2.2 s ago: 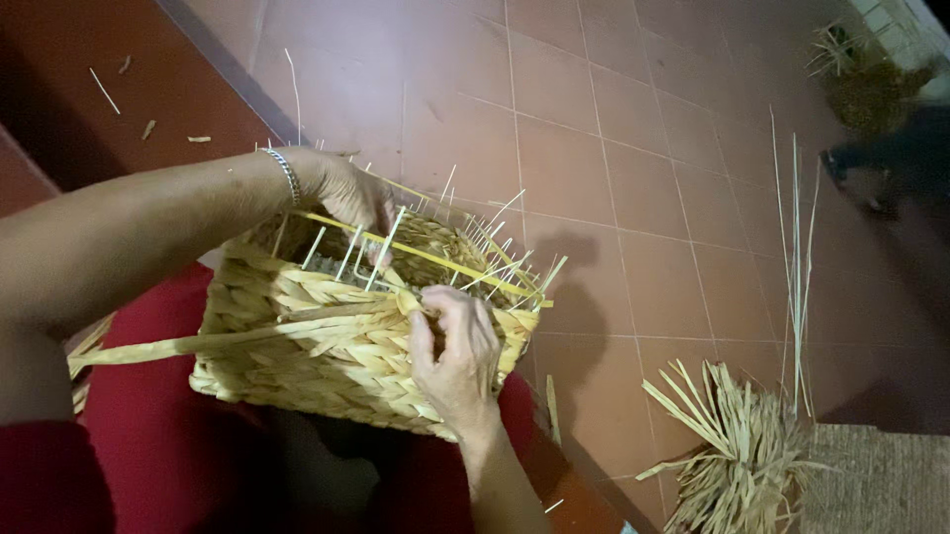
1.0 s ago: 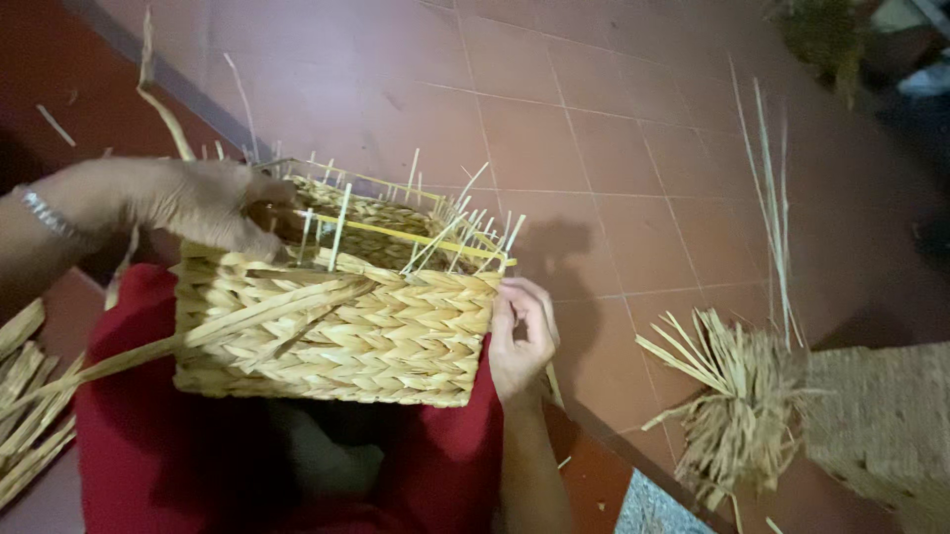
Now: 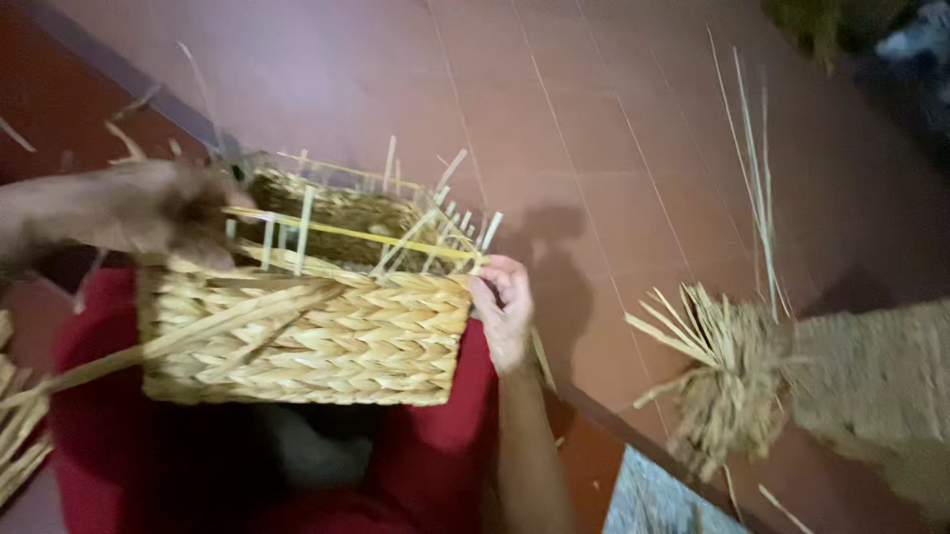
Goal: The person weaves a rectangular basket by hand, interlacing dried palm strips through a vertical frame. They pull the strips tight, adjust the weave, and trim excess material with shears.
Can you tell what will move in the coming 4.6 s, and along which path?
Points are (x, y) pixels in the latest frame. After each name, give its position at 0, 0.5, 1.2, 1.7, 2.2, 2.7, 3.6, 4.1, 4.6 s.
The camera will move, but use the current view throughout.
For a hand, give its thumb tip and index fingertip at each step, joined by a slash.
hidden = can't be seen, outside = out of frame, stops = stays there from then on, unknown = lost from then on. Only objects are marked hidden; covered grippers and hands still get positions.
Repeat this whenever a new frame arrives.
rectangular woven basket: (312, 301) (342, 298) (375, 277) (387, 274) (381, 288) (384, 281) (380, 286) (380, 287) (378, 295)
left hand: (228, 259)/(245, 216) (255, 264)/(265, 220) (289, 256)/(298, 232) (367, 281)/(377, 264) (320, 138)/(311, 131) (223, 261)/(241, 254) (292, 311)/(303, 288) (361, 308)/(369, 266) (361, 233)/(359, 231)
right hand: (473, 285)/(489, 264) (458, 280)/(466, 270) (384, 243)/(382, 226) (399, 254)/(388, 225) (396, 246)/(387, 229) (402, 248)/(390, 239) (387, 282)/(375, 246) (391, 251)/(385, 248) (395, 251)/(392, 251)

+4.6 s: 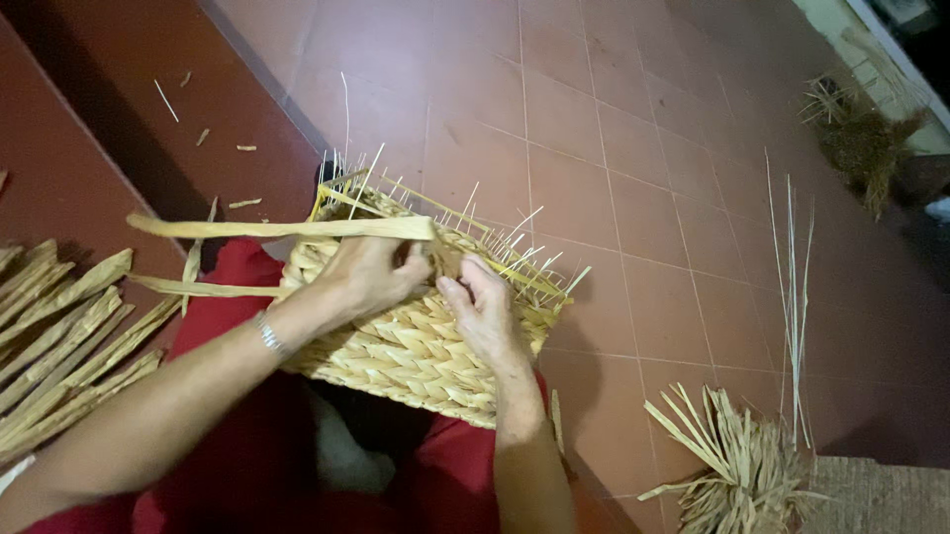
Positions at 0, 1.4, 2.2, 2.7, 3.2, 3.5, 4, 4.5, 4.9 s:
left hand: (417, 255)/(414, 254) (333, 306)/(321, 282) (362, 304)/(372, 272) (376, 323)/(373, 313) (296, 265)/(311, 244) (306, 272)/(306, 271) (323, 322)/(326, 289) (343, 320)/(354, 283) (380, 250)/(376, 241)
right hand: (443, 281)/(440, 279) (415, 271)/(417, 258) (411, 286)/(410, 271) (404, 275)/(402, 263) (396, 268)/(392, 267) (400, 264)/(402, 266) (385, 262)/(378, 249) (386, 270)/(387, 258) (396, 261)/(394, 248)

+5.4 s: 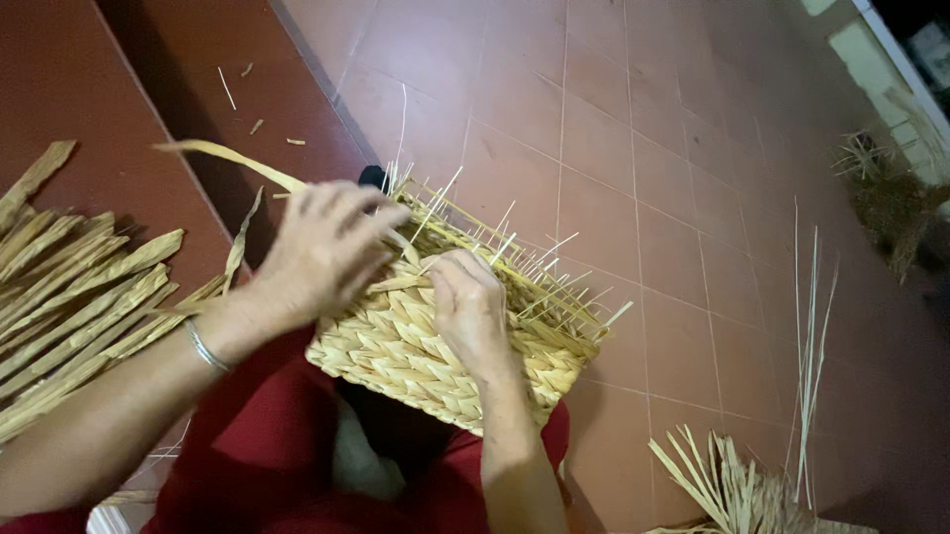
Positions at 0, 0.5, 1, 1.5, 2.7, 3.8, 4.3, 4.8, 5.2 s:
rectangular woven basket: (448, 329) (453, 321) (446, 319) (440, 325) (433, 298) (397, 280) (383, 274) (363, 301) (391, 351)
long dried palm strip: hidden hidden hidden hidden hidden hidden outside outside (34, 361)
left hand: (388, 252)/(394, 223) (344, 238)/(339, 234) (325, 248)/(338, 236) (381, 240)/(382, 229) (160, 149)/(118, 101) (91, 331)/(88, 293) outside (80, 206)/(97, 204) (171, 340)/(175, 358)
right hand: (433, 272)/(425, 271) (432, 256)/(437, 259) (418, 262)/(409, 245) (411, 249)/(406, 242) (396, 197)/(391, 202) (356, 180)/(353, 185) (334, 168)/(335, 168) (244, 249)/(248, 227) (386, 257)/(381, 294)

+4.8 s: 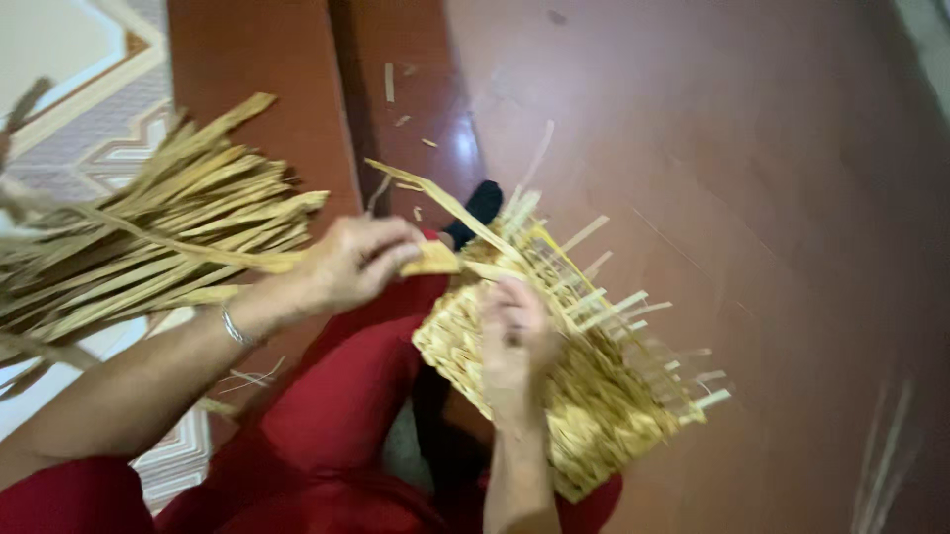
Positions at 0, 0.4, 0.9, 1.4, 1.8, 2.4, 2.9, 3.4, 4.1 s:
rectangular woven basket: (546, 356) (552, 393) (552, 393) (552, 393) (552, 393) (550, 379) (539, 377) stops
long dried palm strip: (297, 263) (392, 340) (420, 361) (354, 383) (295, 283) (361, 198) (355, 151) (344, 187) (327, 186)
left hand: (417, 254)/(419, 252) (465, 353)/(448, 359) (360, 353)/(352, 359) (365, 364)/(388, 327) (417, 327)/(423, 316) (518, 268)/(523, 247) (491, 298)/(509, 291) (452, 308)/(449, 282) (474, 283)/(491, 250)
right hand: (495, 305)/(501, 293) (577, 338)/(566, 359) (720, 420)/(701, 424) (451, 436)/(449, 422) (507, 369)/(505, 353) (546, 308)/(547, 302) (541, 305)/(542, 300) (530, 279)/(532, 258) (531, 279)/(524, 276)

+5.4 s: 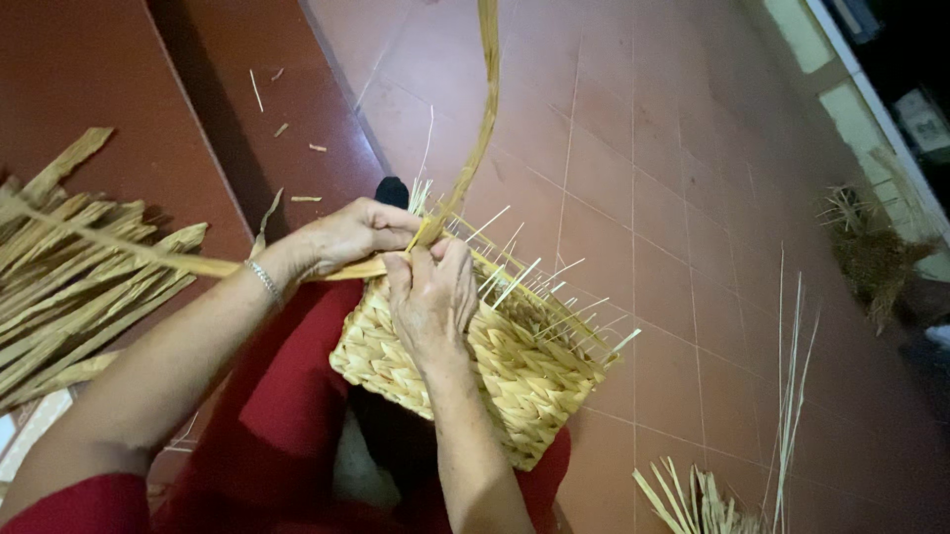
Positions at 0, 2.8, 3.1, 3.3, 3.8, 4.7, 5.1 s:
rectangular woven basket: (468, 341) hidden hidden (416, 355) stops
dark metal shears: hidden hidden hidden hidden (563, 423) (532, 382) (553, 414)
long dried palm strip: (215, 267) hidden (279, 282) stops
right hand: (389, 259)/(410, 256) outside outside outside (537, 439)/(578, 405) (511, 388)/(549, 371) (528, 436)/(558, 397)

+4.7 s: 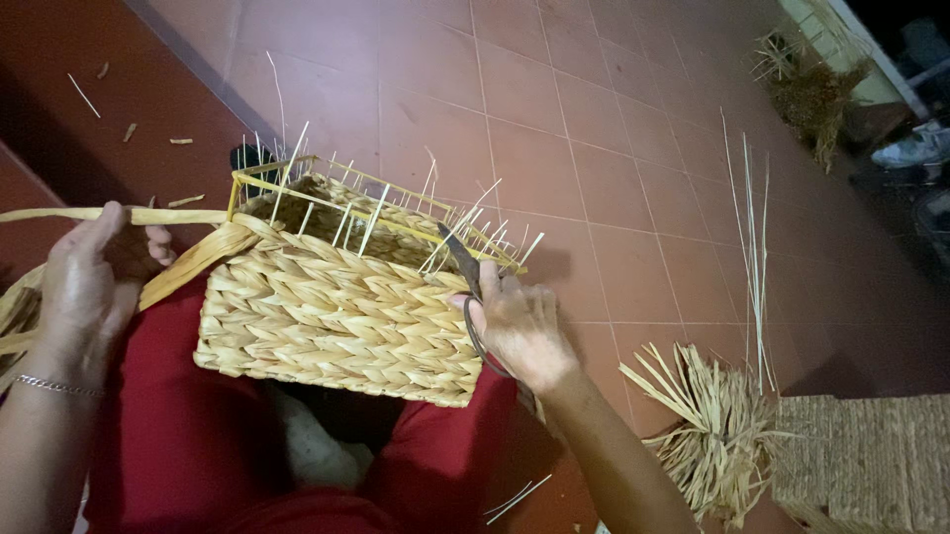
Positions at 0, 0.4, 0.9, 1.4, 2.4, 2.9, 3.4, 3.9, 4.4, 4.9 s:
rectangular woven basket: (353, 297) (355, 296) (353, 299) (351, 298) (346, 294) (339, 292) (334, 289) (329, 287) (326, 287) (341, 293)
dark metal shears: (473, 289) (500, 312) (456, 301) (448, 301) (403, 284) (390, 274) (375, 268) (376, 269) (409, 284) (564, 383)
left hand: (112, 207)/(133, 223) (114, 201)/(138, 222) (111, 202)/(130, 227) (107, 203)/(129, 226) (102, 196)/(127, 214) (101, 196)/(124, 213) (94, 196)/(124, 208) (87, 192)/(119, 205) (87, 191)/(115, 207) (76, 197)/(98, 219)
right hand: (453, 302)/(489, 272) (478, 342)/(502, 294) (431, 323)/(468, 292) (420, 328)/(469, 289) (370, 308)/(427, 292) (360, 295)/(420, 291) (347, 278)/(409, 280) (338, 273)/(402, 274) (377, 293)/(413, 299) (550, 375)/(539, 378)

